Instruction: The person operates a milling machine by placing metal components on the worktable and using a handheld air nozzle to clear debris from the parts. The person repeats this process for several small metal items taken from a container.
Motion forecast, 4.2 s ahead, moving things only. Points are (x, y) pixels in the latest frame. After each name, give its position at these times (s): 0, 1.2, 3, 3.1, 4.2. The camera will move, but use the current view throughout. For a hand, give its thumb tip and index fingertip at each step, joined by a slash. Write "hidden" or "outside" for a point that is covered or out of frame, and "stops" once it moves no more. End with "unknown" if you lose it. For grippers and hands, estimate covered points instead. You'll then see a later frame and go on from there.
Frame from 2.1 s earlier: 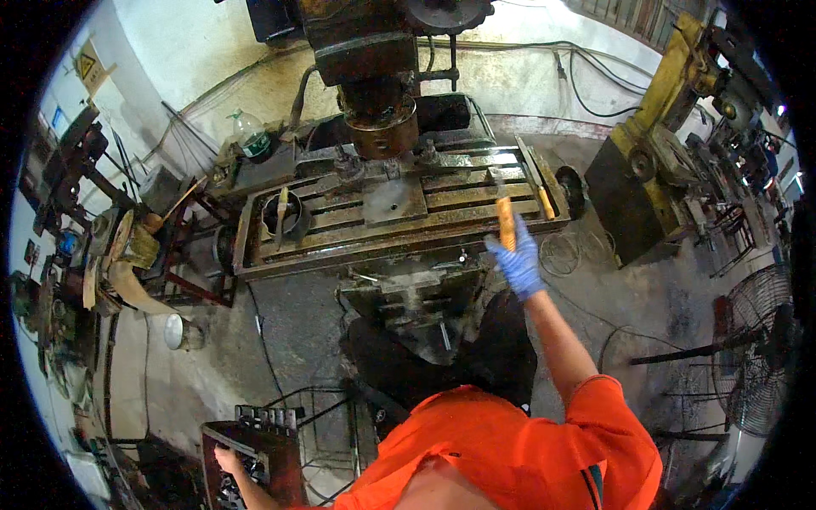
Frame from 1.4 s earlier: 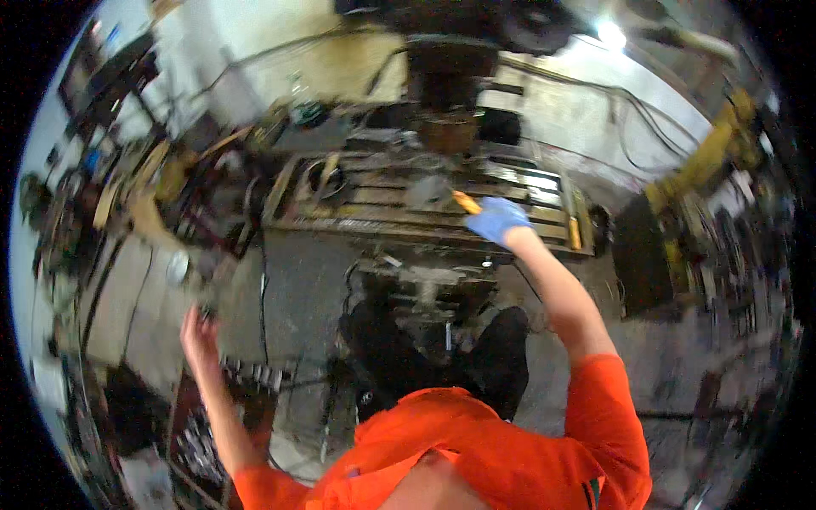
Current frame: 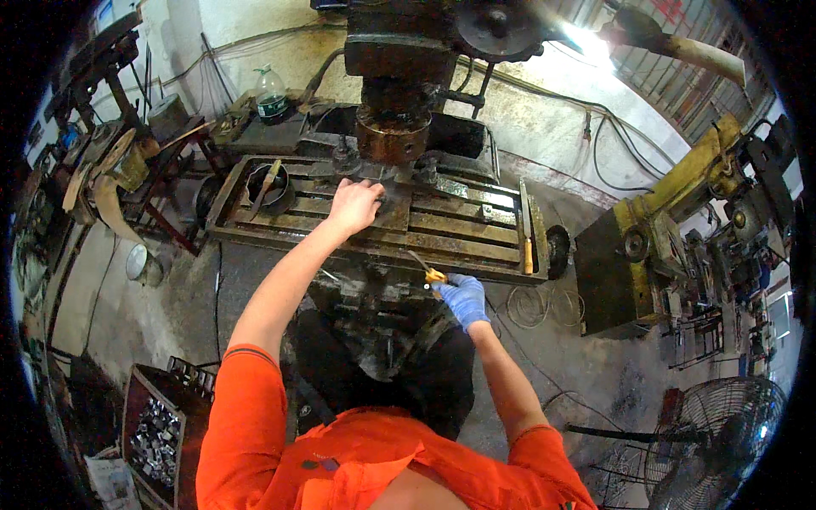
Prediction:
wooden-handled oil brush: (267, 185) (267, 185) (362, 181) (365, 181) (267, 176)
long machine feed lever: (676, 48) (637, 132) (598, 140) (600, 139) (583, 159)
small metal block: (380, 195) (382, 176) stops
left hand: (377, 205)/(379, 191) (387, 185)/(376, 179) (351, 180)/(352, 178) (355, 180)/(355, 178) (263, 192)/(260, 186)
right hand: (434, 285)/(441, 282) (723, 202)/(693, 202) (675, 224)/(643, 222) (676, 225)/(644, 224) (637, 242)/(610, 229)

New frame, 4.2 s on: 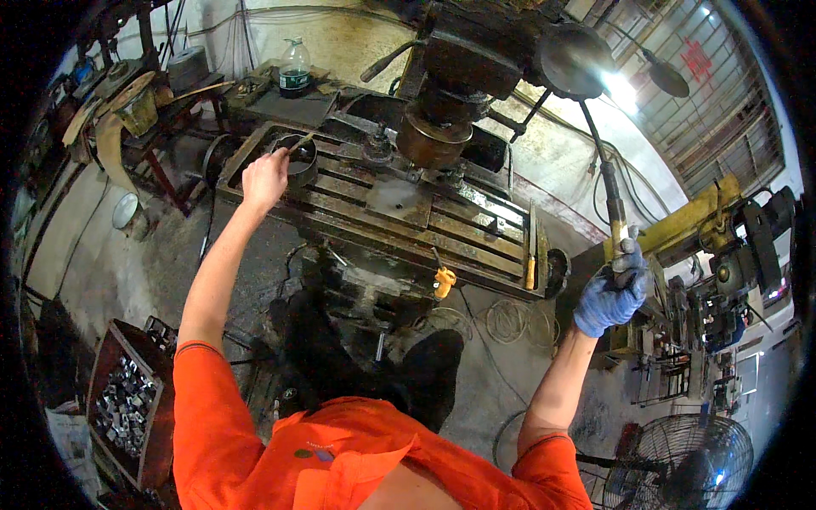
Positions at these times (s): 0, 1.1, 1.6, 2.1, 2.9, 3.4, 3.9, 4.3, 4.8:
orange air blow gun: (444, 280) (444, 280) (444, 280) (444, 280) (444, 280) (445, 279) (455, 256) (438, 200) (444, 285)
long machine feed lever: (613, 198) (647, 203) (679, 168) (699, 142) (700, 129) stops
small metal block: hidden (120, 362) (139, 350) hidden hidden hidden (138, 254) (239, 228) (365, 202)
left hand: (290, 161)/(288, 153) (124, 365)/(117, 359) (146, 356)/(137, 344) (141, 344)/(128, 332) (136, 345)/(130, 343) (90, 332)/(97, 327) (129, 245)/(137, 243) (228, 215)/(230, 220) (380, 211)/(365, 209)
right hand: (643, 275)/(622, 260) (657, 232)/(664, 232) (694, 208)/(707, 212) (730, 175)/(732, 163) (491, 293)/(490, 296) (427, 285)/(434, 283) (456, 274)/(470, 271) (440, 222)/(444, 223) (444, 302)/(465, 305)

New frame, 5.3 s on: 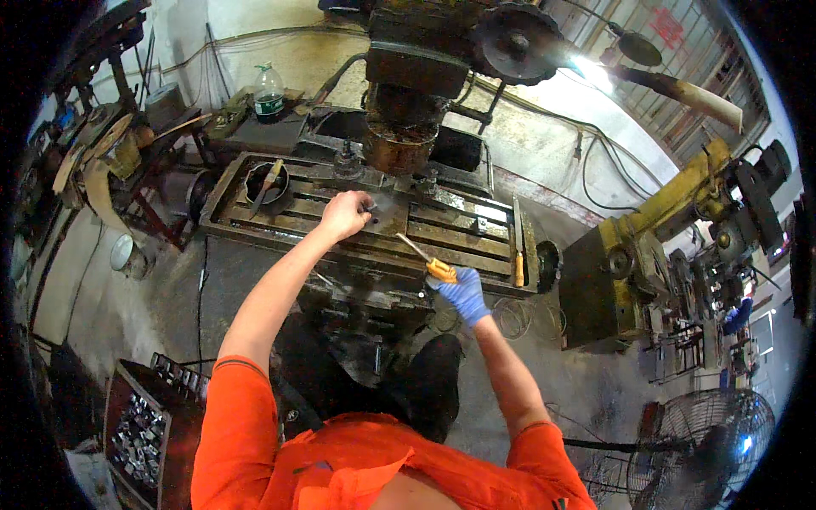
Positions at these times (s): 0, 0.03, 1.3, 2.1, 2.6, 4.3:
orange air blow gun: (440, 270) (435, 272) (425, 289) stops
long machine feed lever: (671, 87) (671, 87) (671, 87) (654, 108) (620, 163) (580, 166)
small metal block: (370, 208) (366, 208) (383, 187) (375, 182) (383, 184) (401, 193)
left hand: (368, 216)/(364, 204) (367, 216)/(363, 204) (381, 199)/(381, 191) (381, 192)/(373, 179) (382, 190)/(369, 185) unknown
right hand: (426, 281)/(433, 271) (423, 283)/(431, 273) (497, 339)/(500, 339) (736, 144)/(722, 122) (690, 228)/(664, 216) (630, 246)/(601, 240)

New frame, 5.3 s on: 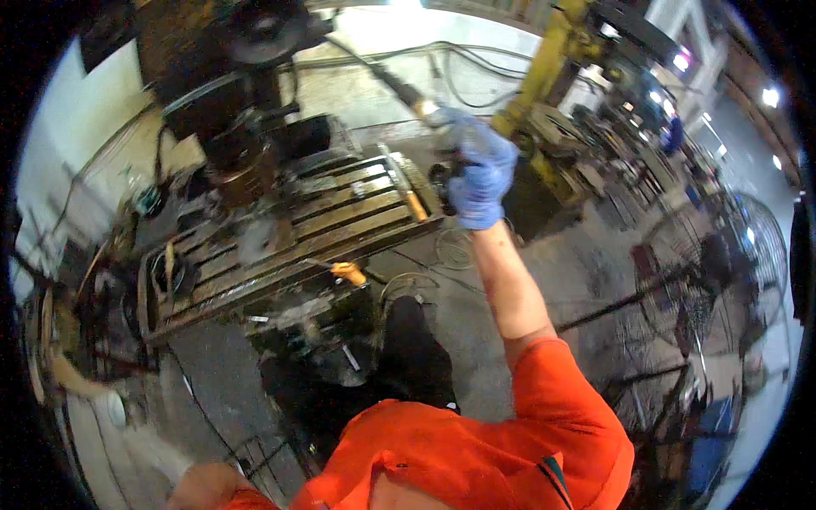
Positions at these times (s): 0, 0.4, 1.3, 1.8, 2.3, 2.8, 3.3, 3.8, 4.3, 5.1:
orange air blow gun: (347, 272) (347, 272) (347, 272) (347, 272) (370, 241) (282, 233) (314, 284) (337, 243) (340, 275) (340, 275)
long machine feed lever: (405, 93) (356, 98) outside outside outside outside outside outside outside outside
small metal block: hidden hidden hidden outside (141, 482) (165, 397) (222, 339) (251, 234) (254, 223) (247, 215)
right hand: (456, 138)/(444, 140) (476, 110)/(455, 91) (555, 15)/outside (378, 275)/(378, 274) (360, 258)/(367, 237) (298, 240)/(313, 232) (326, 305)/(350, 288) (335, 261)/(335, 248) (362, 280)/(367, 267) outside

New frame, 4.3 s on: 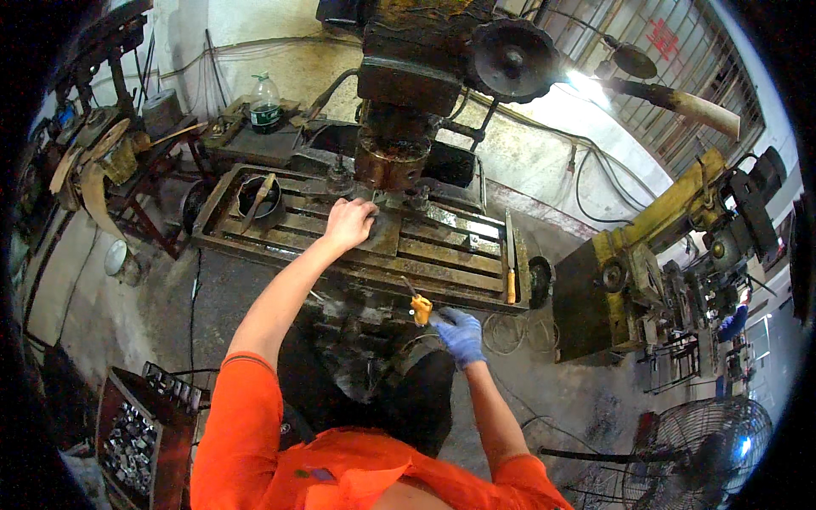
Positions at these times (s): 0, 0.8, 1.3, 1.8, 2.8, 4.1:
long machine feed lever: (669, 98) (656, 120) (614, 184) (610, 183) stops
left hand: (370, 219)/(372, 211) (372, 206)/(358, 196) (380, 209)/(366, 205) (377, 207)/(369, 199) (375, 206)/(366, 201) (255, 219)/(240, 191)
right hand: (433, 320)/(442, 311) (717, 137)/(703, 119) (668, 248)/(647, 241) (661, 244)/(642, 224) (653, 253)/(629, 233) (642, 246)/(646, 233)

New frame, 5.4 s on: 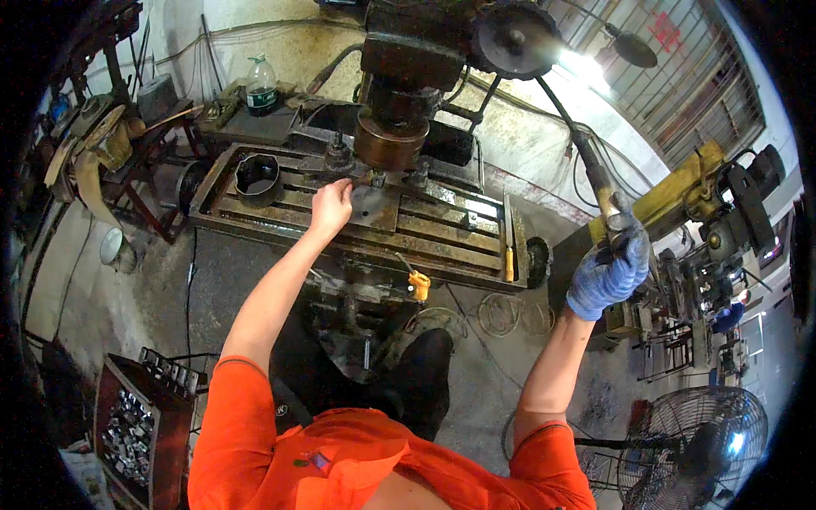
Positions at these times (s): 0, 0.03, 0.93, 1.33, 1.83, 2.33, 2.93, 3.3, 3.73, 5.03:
orange air blow gun: (418, 283) (418, 283) (418, 283) (418, 283) (418, 283) (418, 283) (418, 283) (418, 283) (432, 280) (435, 263)
wooden-handled oil brush: (361, 182) (361, 182) (368, 196) (370, 191) (373, 187) (377, 183) (332, 176) (256, 166) (258, 177) (260, 176)
long machine feed lever: (597, 175) (596, 174) (576, 185) (585, 181) (603, 172) (642, 142) (663, 93) (663, 93) (663, 93) hidden
left hand: (350, 186)/(349, 181) (350, 187)/(349, 182) (346, 208)/(348, 202) (349, 205)/(349, 196) (353, 200)/(354, 192) (357, 195)/(358, 188) (311, 191)/(312, 182) (249, 184)/(245, 175) (240, 200)/(234, 188) (136, 409)/(128, 398)
right hand: (643, 234)/(625, 209) (642, 234)/(624, 209) (612, 247)/(598, 219) (622, 246)/(600, 229) (649, 234)/(624, 211) (701, 179)/(682, 157) (701, 184)/(702, 164) (438, 301)/(444, 294) (421, 289)/(430, 285) (442, 283)/(455, 281)

